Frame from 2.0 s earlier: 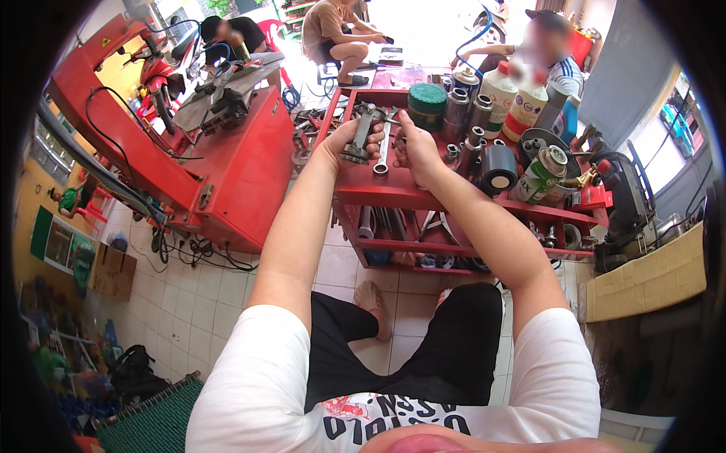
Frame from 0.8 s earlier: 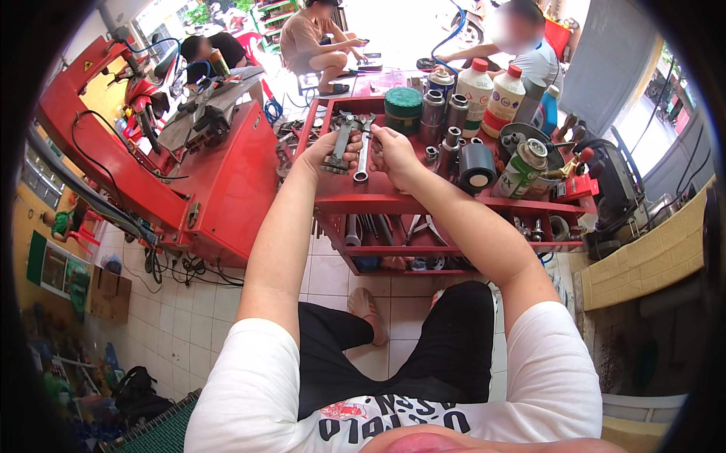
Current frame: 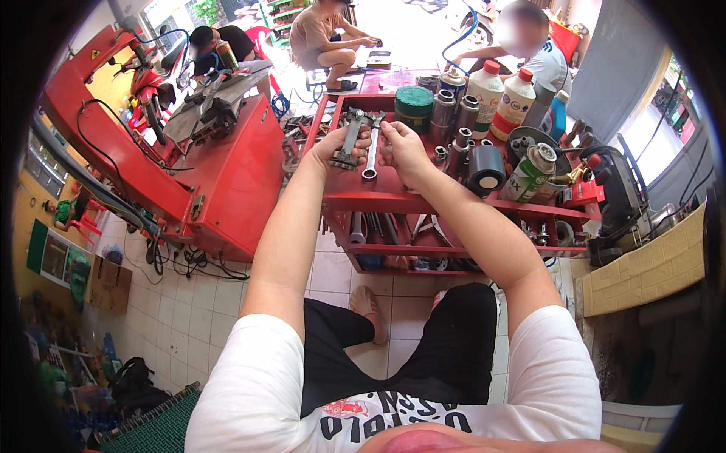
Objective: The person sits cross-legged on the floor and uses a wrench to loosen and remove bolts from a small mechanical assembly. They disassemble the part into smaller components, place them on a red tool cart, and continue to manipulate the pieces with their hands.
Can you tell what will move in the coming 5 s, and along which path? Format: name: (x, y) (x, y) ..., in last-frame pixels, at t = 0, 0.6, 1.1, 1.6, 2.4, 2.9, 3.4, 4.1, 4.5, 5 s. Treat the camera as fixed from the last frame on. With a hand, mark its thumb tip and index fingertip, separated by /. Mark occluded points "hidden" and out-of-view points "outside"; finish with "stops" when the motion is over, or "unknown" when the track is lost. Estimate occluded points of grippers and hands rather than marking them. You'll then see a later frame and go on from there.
metal cage-like mechanical assembly: (349, 139) (349, 139) (346, 137) (343, 133) (364, 136) (370, 145) (365, 138) (366, 140) (366, 139) (370, 144)
thin hex key: (377, 127) (377, 126) (385, 124) (387, 120) (387, 125) stops
left hand: (362, 123)/(361, 135) (361, 122)/(361, 134) (360, 121)/(359, 132) (350, 113)/(352, 126) (355, 123)/(374, 120) (361, 122)/(386, 125) (362, 112)/(381, 123) (367, 112)/(382, 123) (366, 111)/(379, 121) (369, 118)/(382, 125)
right hand: (384, 121)/(383, 133) (386, 121)/(380, 134) (381, 123)/(383, 129) (387, 125)/(388, 128) (393, 141)/(392, 136) (394, 116)/(385, 134) (393, 120)/(388, 127) stops

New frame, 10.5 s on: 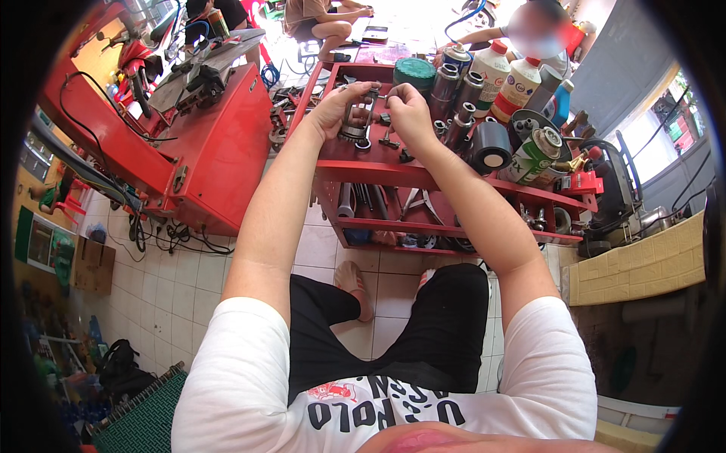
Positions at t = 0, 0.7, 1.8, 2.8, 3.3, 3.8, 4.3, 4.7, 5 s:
metal cage-like mechanical assembly: (358, 114) (360, 113) (357, 109) (357, 105) (358, 113) (358, 116) (353, 103) (348, 101) (346, 98)
silver combination wrench: (366, 126) (366, 126) (366, 126) (366, 126) (366, 126) (366, 126) (366, 126) (367, 117) (370, 109)
left hand: (364, 84)/(377, 87) (365, 83)/(379, 86) (362, 79)/(375, 88) (351, 73)/(374, 89) (370, 91)/(377, 107) (368, 89)/(375, 106) (344, 74)/(361, 88) (337, 73)/(358, 88) (332, 70)/(352, 82)
right hand: (390, 98)/(387, 99) (389, 90)/(386, 97) (392, 95)/(390, 91) (392, 94)/(388, 102) (400, 94)/(396, 100) (403, 92)/(399, 99) (391, 103)/(387, 104) (363, 143)/(365, 127) (367, 148)/(369, 138)

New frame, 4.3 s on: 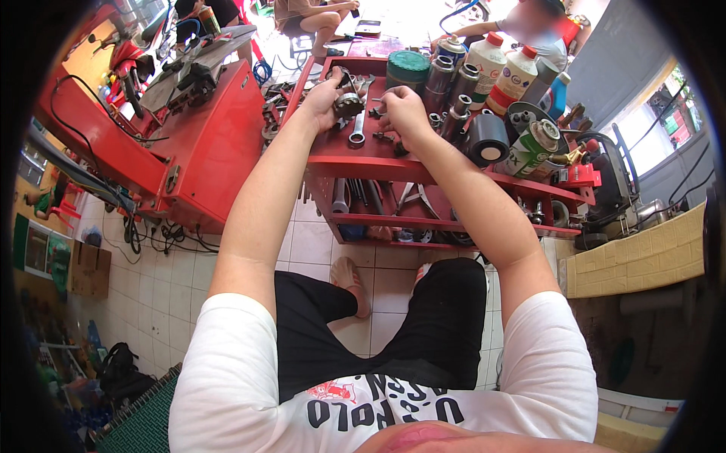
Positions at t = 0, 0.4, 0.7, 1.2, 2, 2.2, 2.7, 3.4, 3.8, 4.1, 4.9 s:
metal cage-like mechanical assembly: (346, 97) (341, 96) (339, 92) (338, 92) (331, 89) (330, 89) (338, 93) (357, 86) stops
silver combination wrench: (361, 116) (360, 110) (363, 102) (361, 99) (359, 92) (360, 91) (360, 91) hidden hidden hidden hidden
left hand: (336, 68)/(353, 81) (329, 66)/(350, 82) (324, 64)/(345, 76) (323, 63)/(337, 72) (310, 62)/(330, 68) (309, 61)/(329, 68) (334, 63)/(340, 69) (370, 88)/(361, 62) (370, 94)/(346, 68) (373, 100)/(363, 78) (375, 99)/(362, 75)
right hand: (385, 96)/(380, 97) (357, 137)/(358, 121) (360, 142)/(362, 132) (355, 132)/(353, 123) (342, 134)/(343, 117) (348, 119)/(351, 107) (366, 115)/(362, 110) (368, 84)/(371, 97) (364, 88)/(367, 104) (373, 88)/(373, 94) (384, 81)/(380, 102)

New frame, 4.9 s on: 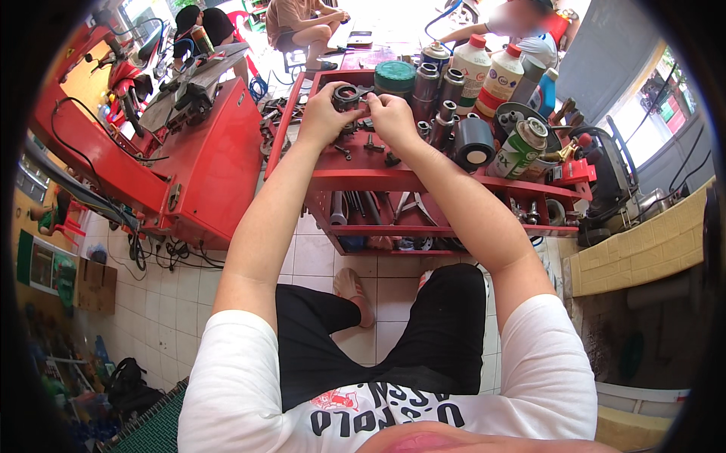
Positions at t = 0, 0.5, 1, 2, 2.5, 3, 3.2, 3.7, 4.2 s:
left hand: (364, 111)/(349, 89) (365, 110)/(352, 88) (365, 109)/(350, 84) (363, 107)/(346, 81) (364, 114)/(358, 86) (352, 109)/(355, 85) (350, 104)/(352, 83) (351, 103)/(351, 83) (345, 104)/(349, 82)
right hand: (370, 93)/(368, 114) (366, 98)/(367, 116) (368, 95)/(365, 112) (367, 94)/(361, 115) (371, 96)/(366, 114) (369, 99)/(367, 104) (367, 94)/(364, 96) (367, 95)/(365, 107) (368, 90)/(365, 107)

